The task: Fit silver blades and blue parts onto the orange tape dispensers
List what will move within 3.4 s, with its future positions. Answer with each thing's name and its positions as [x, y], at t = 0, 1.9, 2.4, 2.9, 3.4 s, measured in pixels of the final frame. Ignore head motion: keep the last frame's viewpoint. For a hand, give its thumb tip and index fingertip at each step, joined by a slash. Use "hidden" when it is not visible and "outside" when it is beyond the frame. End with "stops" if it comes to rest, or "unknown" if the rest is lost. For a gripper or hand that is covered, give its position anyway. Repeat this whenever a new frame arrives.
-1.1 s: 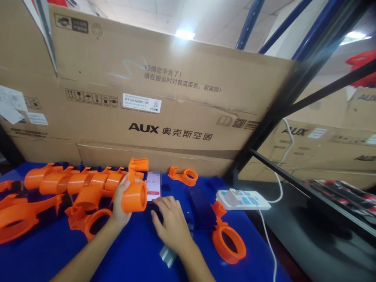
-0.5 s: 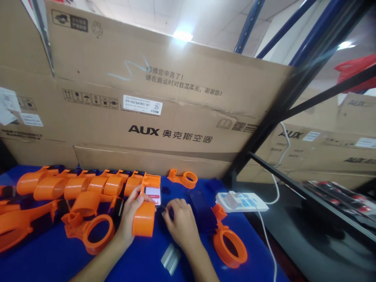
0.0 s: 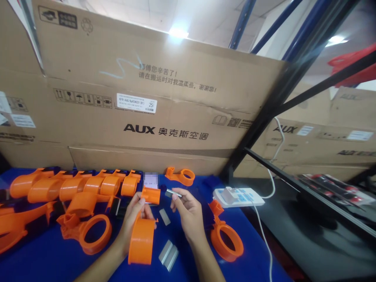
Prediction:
right hand: [173, 194]/[173, 189] [172, 196]/[171, 193] [171, 196]/[172, 193] [171, 198]/[170, 197] [170, 197]/[169, 196]

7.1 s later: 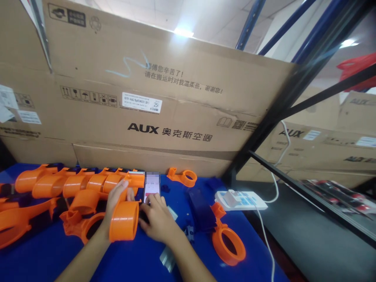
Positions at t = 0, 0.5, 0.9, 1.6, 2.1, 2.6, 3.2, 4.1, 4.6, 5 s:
black roller: [143, 208] [159, 192] [158, 190] [147, 191] [149, 193] [149, 194] [148, 191] [147, 195] stops
small blue end cap: [166, 189] [166, 189] [166, 189] [166, 189] [166, 189] [172, 195] [160, 190] [158, 195] stops
right hand: [139, 219]/[142, 212] [158, 195]/[156, 190] [162, 196]/[159, 185] [174, 193]/[172, 184] [167, 206]/[168, 199] [176, 193]/[172, 194] [167, 195]/[163, 187] [161, 201]/[159, 197] [159, 202]/[158, 202] [160, 206]/[158, 199]

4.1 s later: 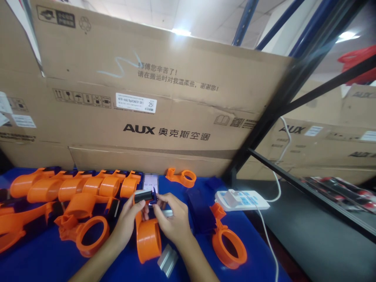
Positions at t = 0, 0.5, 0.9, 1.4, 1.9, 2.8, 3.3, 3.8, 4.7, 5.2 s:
orange tape dispenser: [147, 231] [144, 232] [143, 236] [139, 244] [146, 241] [141, 229] [143, 233] [142, 234] [146, 227] [146, 220]
small blue end cap: [154, 197] [153, 198] [151, 199] [152, 206] [153, 200] [145, 193] [147, 195] [147, 196] [137, 194] [136, 192]
dark blue cover plate: [202, 212] [202, 212] [202, 212] [202, 212] [202, 212] [197, 206] [195, 204] [191, 196] [164, 196] [160, 192]
left hand: [146, 200]/[147, 201] [147, 199]/[145, 203] [146, 203]/[146, 203] [150, 213]/[154, 192] [155, 208]/[158, 193] [143, 192]/[150, 195] [145, 195]/[149, 198] [145, 194]/[150, 196] [138, 195]/[149, 187] [137, 193]/[139, 183]
right hand: [157, 203]/[155, 198] [155, 204]/[154, 203] [156, 208]/[154, 201] [153, 205]/[153, 194] [154, 204]/[160, 190] [181, 199]/[181, 193] [188, 196]/[190, 188] [192, 194]/[188, 178] [162, 198]/[163, 183] [165, 196]/[157, 183]

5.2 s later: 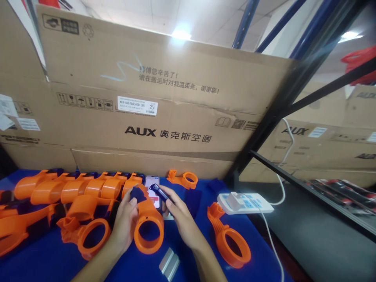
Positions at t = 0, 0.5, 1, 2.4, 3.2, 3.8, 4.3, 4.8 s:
orange tape dispenser: [147, 223] [151, 217] [151, 220] [137, 199] [136, 200] [147, 214] [114, 273] outside
silver blade: hidden hidden hidden hidden hidden hidden [144, 220] [52, 276]
black roller: hidden hidden hidden hidden hidden hidden [138, 223] [43, 277]
dark blue cover plate: [161, 194] [157, 198] [157, 201] [151, 205] [150, 204] [152, 196] hidden hidden
left hand: [138, 196]/[140, 185] [139, 197]/[133, 185] [136, 200]/[134, 184] [139, 198]/[129, 186] [138, 197]/[129, 187] [147, 202]/[136, 179] [126, 253]/[132, 210] outside/[50, 251]
right hand: [166, 198]/[158, 185] [157, 209]/[156, 190] [157, 211]/[155, 192] [153, 214]/[145, 205] [152, 215]/[144, 205] [159, 208]/[154, 191] [170, 208]/[153, 203] [170, 207]/[154, 205]

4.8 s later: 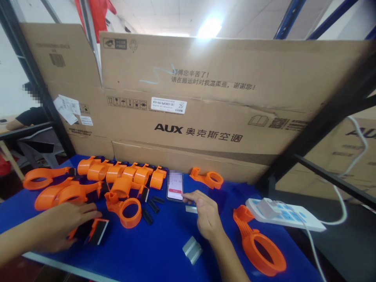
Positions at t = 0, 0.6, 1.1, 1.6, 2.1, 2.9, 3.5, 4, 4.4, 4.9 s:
orange tape dispenser: [79, 231] [95, 211] stops
orange tape dispenser: [125, 210] [132, 213] [170, 219] [194, 211] [181, 206] [164, 201] [173, 213] [172, 215] [171, 215] [170, 212]
silver blade: [103, 233] [106, 226] [109, 220] stops
silver blade: [191, 209] [191, 209] hidden hidden hidden [190, 202] [200, 188] [200, 186] [199, 185] [199, 183]
black roller: [98, 232] [102, 225] [105, 219] stops
left hand: [77, 228]/[103, 214] [127, 225]/[135, 221] [157, 243]/[181, 255] [161, 197]/[161, 172] [169, 175]/[183, 187] [161, 171]/[167, 176] [176, 181]/[179, 189] [171, 180]/[182, 196] [176, 181]/[185, 192] [174, 179]/[178, 193]
right hand: [198, 198]/[181, 195] [201, 200]/[182, 196] [184, 211]/[168, 192] [209, 195]/[186, 187] [192, 185]/[177, 194] [190, 200]/[190, 200] [199, 185]/[198, 181] [191, 190]/[184, 183] [191, 193]/[188, 181] [204, 183]/[206, 185]

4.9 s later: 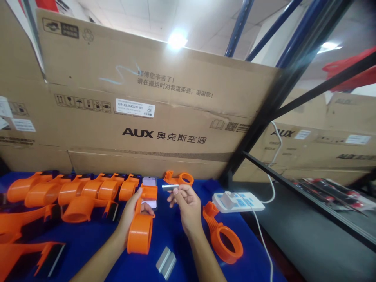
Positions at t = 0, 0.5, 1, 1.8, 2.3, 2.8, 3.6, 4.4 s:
orange tape dispenser: [141, 225] [145, 228] [144, 229] [136, 226] [134, 227] [140, 228] [149, 228] [138, 224]
silver blade: [170, 187] [168, 186] [168, 189] [166, 191] [167, 195] [165, 199] [163, 188] [149, 184]
left hand: [144, 187]/[150, 202] [144, 189]/[152, 200] [146, 189]/[153, 202] [142, 186]/[140, 212] [144, 187]/[140, 211] unknown
right hand: [174, 188]/[176, 188] [171, 189]/[174, 189] [172, 188]/[174, 190] [167, 195]/[168, 201] [167, 198]/[171, 206] [166, 201]/[170, 210] [172, 189]/[170, 186] [166, 193]/[159, 188]

